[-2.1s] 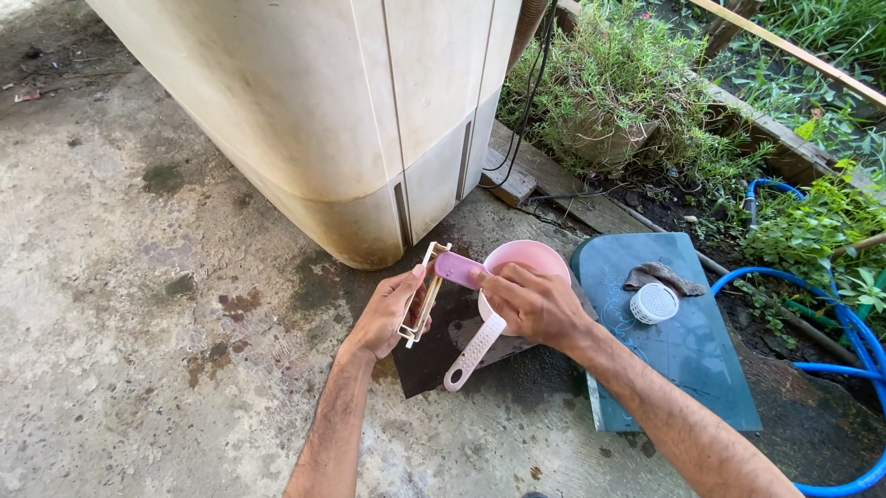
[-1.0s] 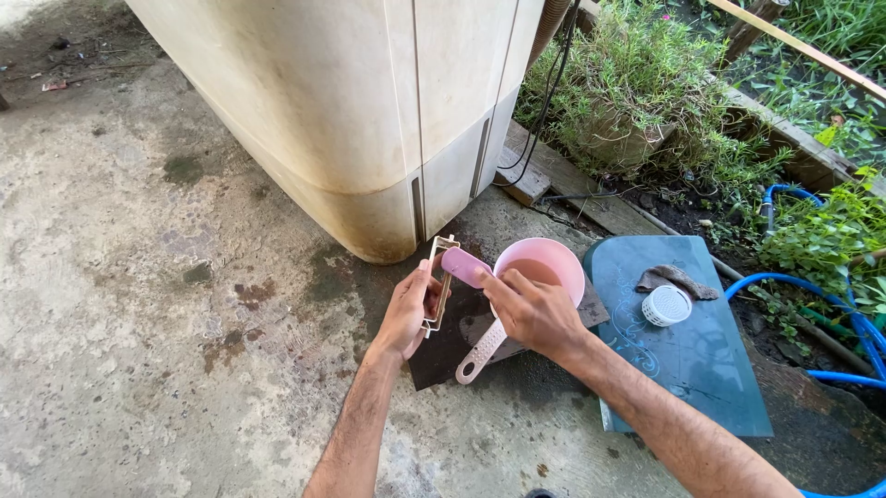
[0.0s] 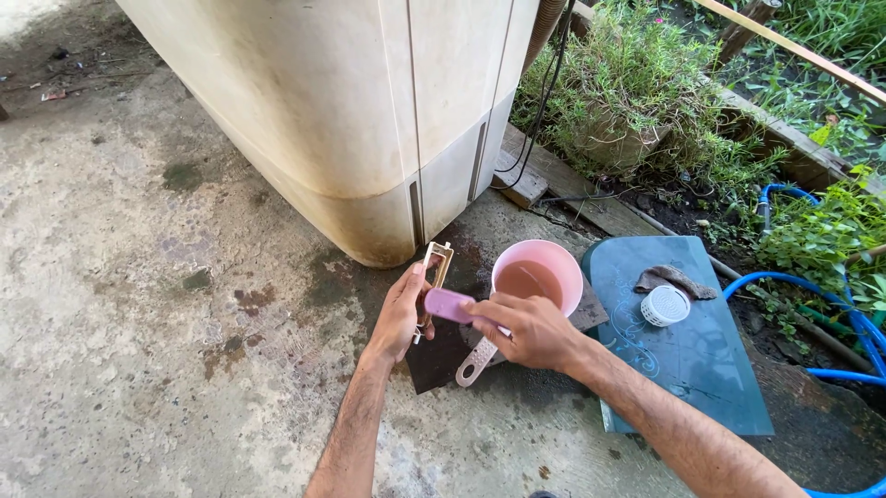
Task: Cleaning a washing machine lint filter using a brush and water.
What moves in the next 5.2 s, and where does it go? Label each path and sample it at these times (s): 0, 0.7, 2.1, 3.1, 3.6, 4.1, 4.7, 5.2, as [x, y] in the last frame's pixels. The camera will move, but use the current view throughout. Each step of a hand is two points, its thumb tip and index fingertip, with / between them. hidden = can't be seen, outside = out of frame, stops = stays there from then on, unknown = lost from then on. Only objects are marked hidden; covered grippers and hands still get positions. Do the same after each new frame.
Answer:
white rectangular lint filter frame: [432, 286] [431, 280] [431, 267] [416, 259] [430, 259] [433, 267] [424, 259] [428, 257]
pink scrub brush: [462, 310] [490, 291] [478, 293] [484, 285] [478, 286] [476, 291] [468, 287] [474, 280]
left hand: [414, 267]/[438, 258] [415, 261]/[447, 252] [408, 254]/[439, 239] [389, 253]/[419, 226] [407, 249]/[437, 229] [410, 258]/[437, 238] [401, 251]/[432, 229] [402, 252]/[430, 226]
right hand: [478, 327]/[467, 311] [507, 310]/[493, 290] [492, 316]/[477, 289] [505, 308]/[491, 282] [497, 307]/[479, 280] [490, 314]/[476, 293] [476, 307]/[482, 297] [486, 299]/[493, 279]

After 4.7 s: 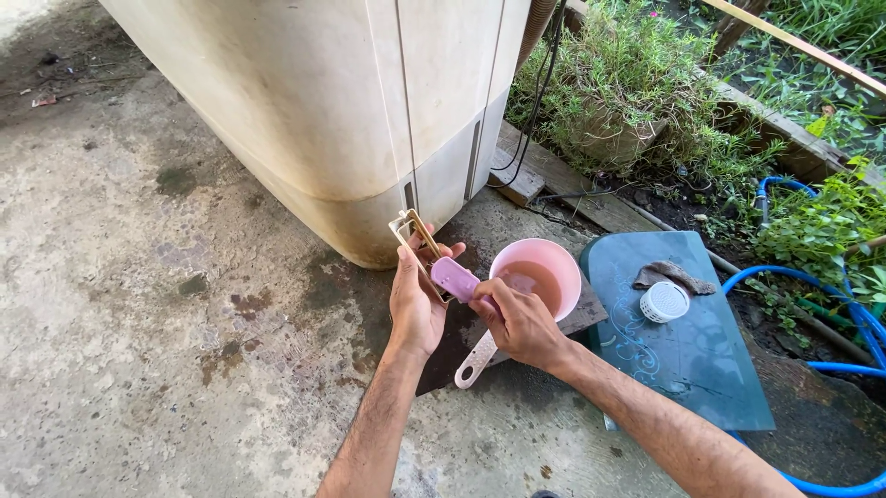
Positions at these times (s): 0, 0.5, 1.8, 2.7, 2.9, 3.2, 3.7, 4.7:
white rectangular lint filter frame: [421, 257] [424, 256] [430, 252] [515, 219] [480, 198] [450, 187] [401, 184] [391, 185]
pink scrub brush: [465, 285] [471, 278] [496, 265] [512, 281] [523, 253] [473, 238] [438, 229] [436, 230]
left hand: [397, 250]/[428, 228] [398, 251]/[426, 225] [403, 249]/[430, 225] [505, 231]/[513, 216] [473, 201]/[484, 200] [428, 172]/[467, 167] [381, 178]/[404, 164] [371, 176]/[396, 170]
right hand: [474, 305]/[480, 295] [484, 297]/[490, 276] [513, 294]/[517, 266] [530, 281]/[514, 274] [537, 268]/[524, 248] [489, 265]/[478, 230] [449, 265]/[438, 225] [457, 264]/[436, 229]

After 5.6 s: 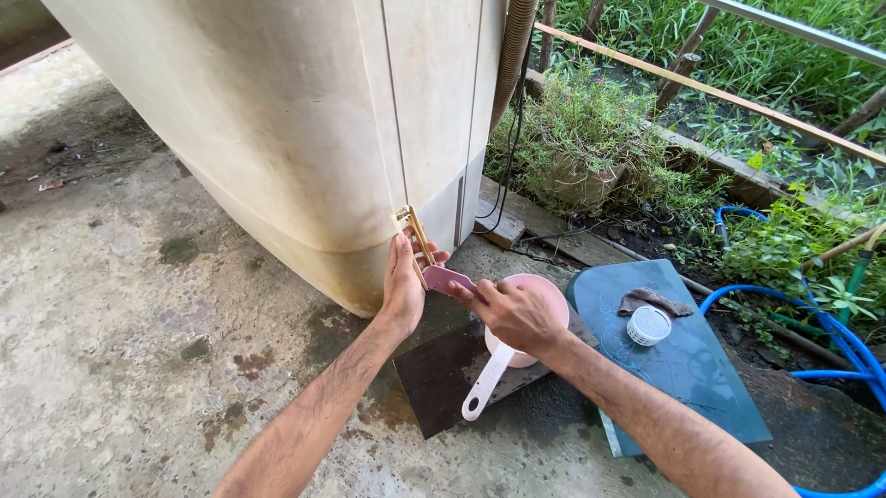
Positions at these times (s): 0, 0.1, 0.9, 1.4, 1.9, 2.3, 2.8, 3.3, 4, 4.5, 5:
white rectangular lint filter frame: [415, 246] [421, 250] [450, 268] [441, 267] [451, 286] [450, 287] [443, 290] [443, 291] [438, 294] stops
pink scrub brush: [457, 284] [468, 282] [512, 324] [482, 296] [477, 282] [477, 302] [465, 318] [458, 323] [472, 299] [458, 332] [465, 320]
left hand: [397, 238]/[421, 228] [397, 241]/[429, 230] [428, 251]/[465, 250] [420, 253]/[454, 251] [435, 263]/[461, 272] [436, 266]/[459, 275] [432, 267]/[452, 277] [434, 267]/[457, 277] [428, 268]/[452, 282] [429, 269]/[455, 284] [428, 273]/[458, 288]
right hand: [485, 305]/[454, 279] [492, 304]/[464, 276] [525, 336]/[517, 337] [500, 318]/[480, 293] [495, 311]/[480, 277] [501, 319]/[475, 297] [485, 334]/[460, 309] [482, 339]/[453, 318] [496, 315]/[468, 289] [483, 345]/[452, 321] [486, 340]/[462, 308]

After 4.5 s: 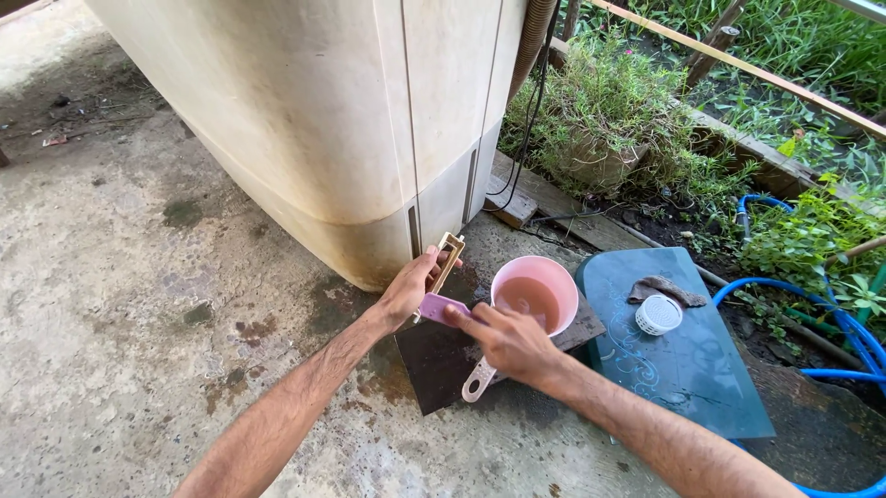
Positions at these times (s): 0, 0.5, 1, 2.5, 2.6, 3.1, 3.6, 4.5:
white rectangular lint filter frame: [439, 274] [437, 279] [444, 284] [463, 277] [467, 275] [452, 259] [455, 274] [477, 276]
pink scrub brush: [455, 314] [464, 303] [489, 273] [481, 268] [474, 264] [476, 300] [514, 254] [484, 280]
left hand: [428, 248]/[455, 265] [427, 252]/[458, 269] [437, 257]/[452, 286] [443, 251]/[476, 258] [444, 250]/[476, 249] [429, 238]/[458, 247] [446, 258]/[463, 277] [478, 303]/[468, 281]
right hand: [481, 329]/[450, 303] [484, 323]/[461, 290] [504, 299]/[484, 268] [498, 289]/[485, 261] [493, 291]/[480, 260] [494, 316]/[472, 293] [520, 283]/[508, 244] [499, 312]/[489, 277]

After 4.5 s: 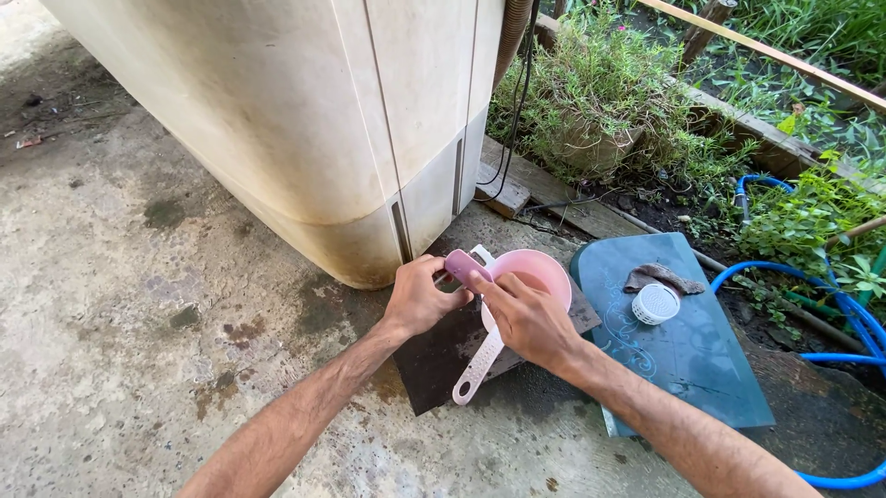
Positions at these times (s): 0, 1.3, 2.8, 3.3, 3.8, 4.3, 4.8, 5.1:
white rectangular lint filter frame: [468, 268] [464, 282] [452, 269] [440, 258] [431, 253] [423, 252] [414, 249] [414, 248]
pink scrub brush: [473, 274] [513, 299] hidden hidden [522, 317] stops
left hand: [469, 296]/[458, 273] [463, 282]/[461, 277] [443, 279]/[447, 271] [435, 253]/[438, 259] [418, 253]/[418, 251] [406, 255]/[400, 250] [392, 250]/[396, 251] [391, 249]/[399, 251]
right hand: [490, 305]/[479, 269] [516, 305]/[510, 301] [454, 271]/[452, 263] [449, 278]/[442, 272] [432, 268]/[427, 266] [417, 267]/[419, 271] [412, 257]/[412, 255] [412, 264]/[410, 256]

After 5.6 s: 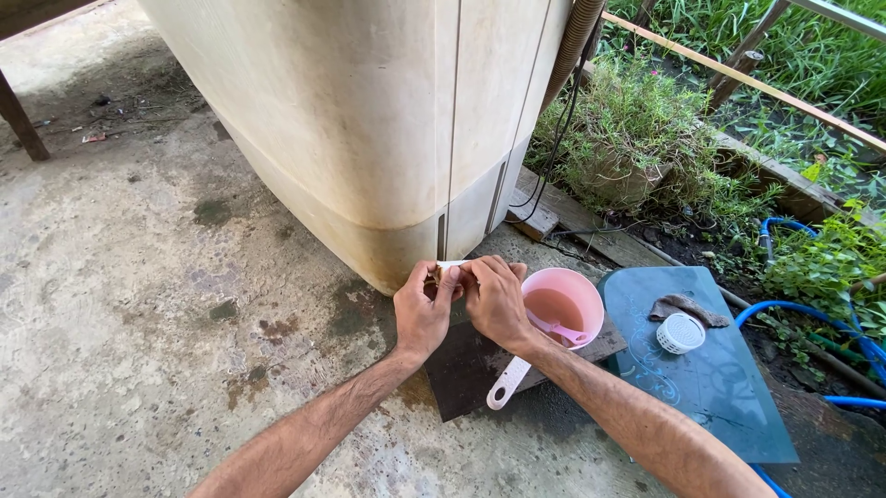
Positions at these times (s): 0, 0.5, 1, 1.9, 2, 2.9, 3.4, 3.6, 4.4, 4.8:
white rectangular lint filter frame: [460, 268] [463, 265] [455, 277] [473, 296] [472, 283] [457, 295] [460, 310] [463, 309] [490, 242] [457, 258]
pink scrub brush: [559, 331] [559, 331] [559, 331] [559, 305] [564, 294] [536, 268] [546, 287] [561, 320] [572, 243] [525, 301]
left hand: [453, 270]/[449, 272] [465, 281]/[451, 276] [459, 286]/[447, 281] [476, 283]/[472, 282] [475, 282]/[472, 281] [465, 281]/[461, 291] [472, 294]/[476, 292] [473, 292]/[476, 291] [480, 211]/[505, 224] [424, 240]/[464, 235]
right hand: [465, 275]/[464, 276] [473, 278]/[470, 266] [519, 253]/[533, 254] [566, 322]/[568, 301] [573, 311]/[564, 292] [540, 284]/[529, 272] [554, 298]/[545, 286] [572, 329]/[561, 320] [558, 271]/[552, 244] [515, 321]/[503, 298]

